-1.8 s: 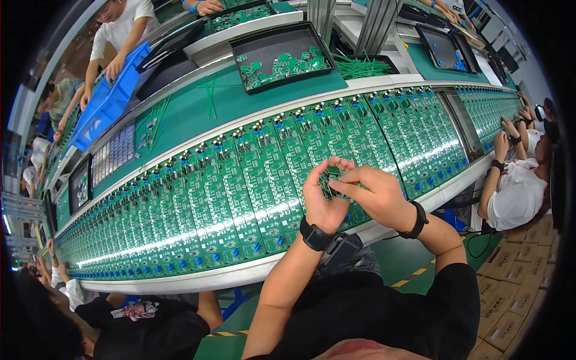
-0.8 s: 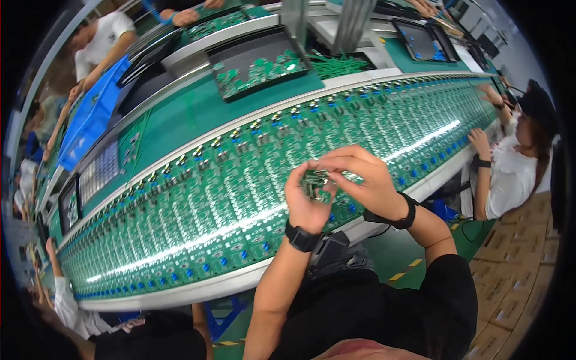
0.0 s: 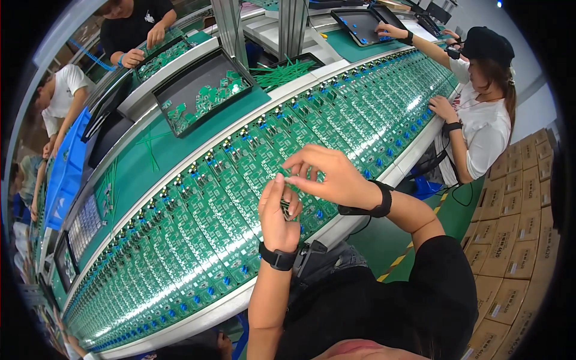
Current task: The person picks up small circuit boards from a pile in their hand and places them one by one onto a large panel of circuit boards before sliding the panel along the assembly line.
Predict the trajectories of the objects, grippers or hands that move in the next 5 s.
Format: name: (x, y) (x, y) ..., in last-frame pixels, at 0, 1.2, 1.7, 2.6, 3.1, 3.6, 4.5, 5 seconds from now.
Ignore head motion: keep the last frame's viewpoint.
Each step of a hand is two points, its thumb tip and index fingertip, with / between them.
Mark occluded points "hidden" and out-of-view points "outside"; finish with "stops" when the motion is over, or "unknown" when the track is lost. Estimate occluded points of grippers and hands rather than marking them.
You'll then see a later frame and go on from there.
handful of small green circuit boards: (287, 205) (295, 208) (295, 206) (299, 201) (277, 196) (287, 194) stops
small green circuit board: (284, 173) (349, 87) (343, 84) (340, 82) hidden hidden hidden hidden
left hand: (275, 177)/(283, 186) (289, 180)/(297, 184) (288, 179)/(295, 186) (286, 179)/(295, 182) (262, 180)/(270, 159) (276, 178)/(285, 167) (273, 180)/(282, 179) (275, 179)/(284, 178)
right hand: (297, 181)/(287, 167) (352, 89)/(350, 86) (351, 87)/(346, 85) (344, 86)/(342, 86) (306, 178)/(298, 169) (308, 208)/(301, 201) (353, 85)/(353, 85) (353, 88)/(351, 87)

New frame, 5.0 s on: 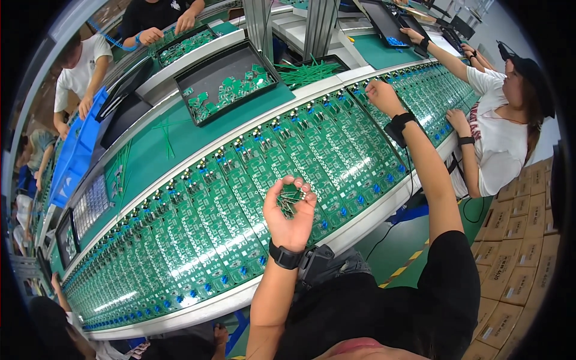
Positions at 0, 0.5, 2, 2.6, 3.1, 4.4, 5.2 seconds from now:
handful of small green circuit boards: (289, 199) (292, 198) (300, 196) (302, 198) (307, 194) stops
small green circuit board: hidden hidden hidden (309, 183) (316, 175) (376, 85) (375, 83)
left hand: (279, 182)/(288, 182) (282, 180)/(291, 181) (285, 174)/(296, 171) (286, 174)/(299, 174) (297, 175)/(310, 168) (296, 175)/(313, 164) (298, 172)/(314, 164)
right hand: (369, 95)/(368, 92) (368, 92)/(366, 91) (311, 185)/(305, 178) (318, 188)/(311, 178) (330, 174)/(326, 169) (378, 88)/(379, 85) (379, 85)/(378, 83)

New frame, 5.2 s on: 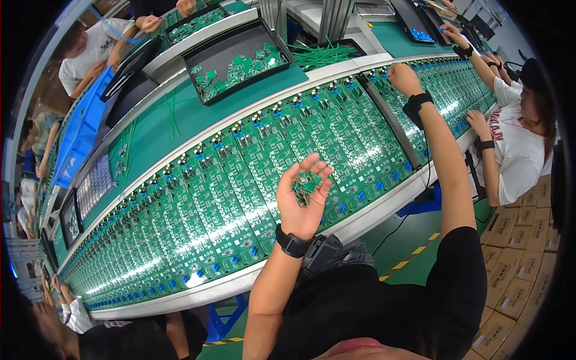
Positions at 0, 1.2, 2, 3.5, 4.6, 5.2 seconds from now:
handful of small green circuit boards: (305, 186) (309, 185) (309, 184) (313, 181) stops
left hand: (295, 166)/(313, 158) (299, 163)/(314, 157) (291, 161)/(309, 149) (304, 160)/(318, 154) (302, 160)/(318, 155) (307, 160)/(320, 157)
right hand: (393, 75)/(392, 73) (389, 75)/(389, 75) (325, 154)/(319, 145) (393, 83)/(389, 75) (388, 77)/(383, 75) (388, 78)/(384, 78)

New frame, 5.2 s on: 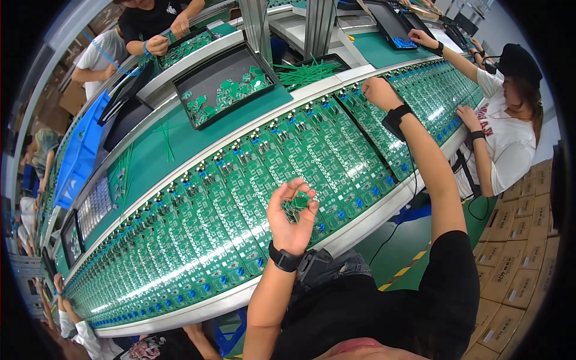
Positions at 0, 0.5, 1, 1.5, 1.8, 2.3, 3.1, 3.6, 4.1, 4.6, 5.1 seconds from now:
handful of small green circuit boards: (295, 206) (297, 203) (295, 198) (297, 201) (303, 200) (303, 192) (307, 194) (310, 191) (313, 195) (309, 201) (314, 202)
small green circuit board: hidden hidden hidden hidden hidden (296, 165) (311, 165) (315, 159) (387, 62) (381, 83) (383, 84)
left hand: (284, 185)/(298, 182) (283, 184)/(299, 179) (275, 179)/(298, 157) (281, 178)/(306, 159) (291, 176)/(307, 168) (286, 168)/(300, 175) (299, 171)/(304, 177) (303, 169)/(308, 171) (309, 171)/(315, 172) (306, 175)/(310, 177) (310, 176)/(314, 179)
right hand: (370, 92)/(366, 92) (366, 90)/(363, 91) (338, 120)/(331, 110) (320, 198)/(310, 190) (324, 197)/(314, 189) (319, 168)/(302, 162) (320, 167)/(308, 158) (326, 160)/(315, 150) (391, 68)/(388, 57) (384, 87)/(383, 81) (386, 88)/(385, 82)

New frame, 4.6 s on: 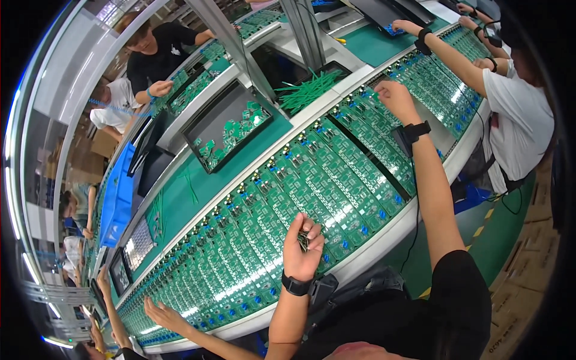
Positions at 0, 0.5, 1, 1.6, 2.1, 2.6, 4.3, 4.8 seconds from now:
handful of small green circuit boards: (303, 241) (307, 242) (310, 240) (311, 238) (312, 237) (310, 236) hidden (324, 240)
right hand: (381, 96)/(378, 90) (384, 97)/(380, 91) (384, 94)/(380, 90) (382, 87)/(379, 87) (382, 86)/(378, 87) (386, 87)/(382, 87) stops

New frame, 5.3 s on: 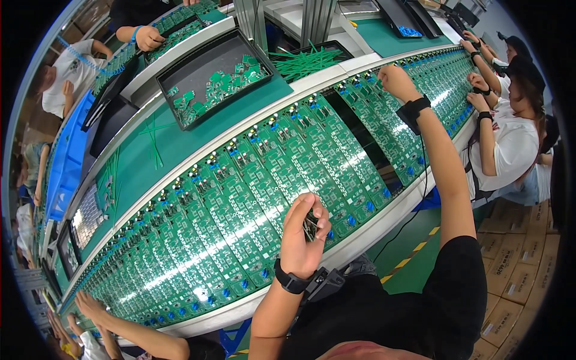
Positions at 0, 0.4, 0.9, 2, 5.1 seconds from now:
handful of small green circuit boards: (311, 225) (313, 225) (317, 221) (306, 212) (315, 210)
small green circuit board: hidden hidden hidden (320, 219) (368, 77)
large green circuit board panel: (385, 124) (385, 125) (381, 129) (376, 137) hidden
left hand: (308, 198)/(314, 200) (309, 196)/(315, 199) (314, 193)/(319, 198) (290, 190)/(312, 167) (300, 187)/(317, 190)
right hand: (385, 81)/(380, 79) (385, 78)/(380, 77) (380, 80)/(376, 79) (331, 224)/(323, 214) (374, 80)/(371, 79)

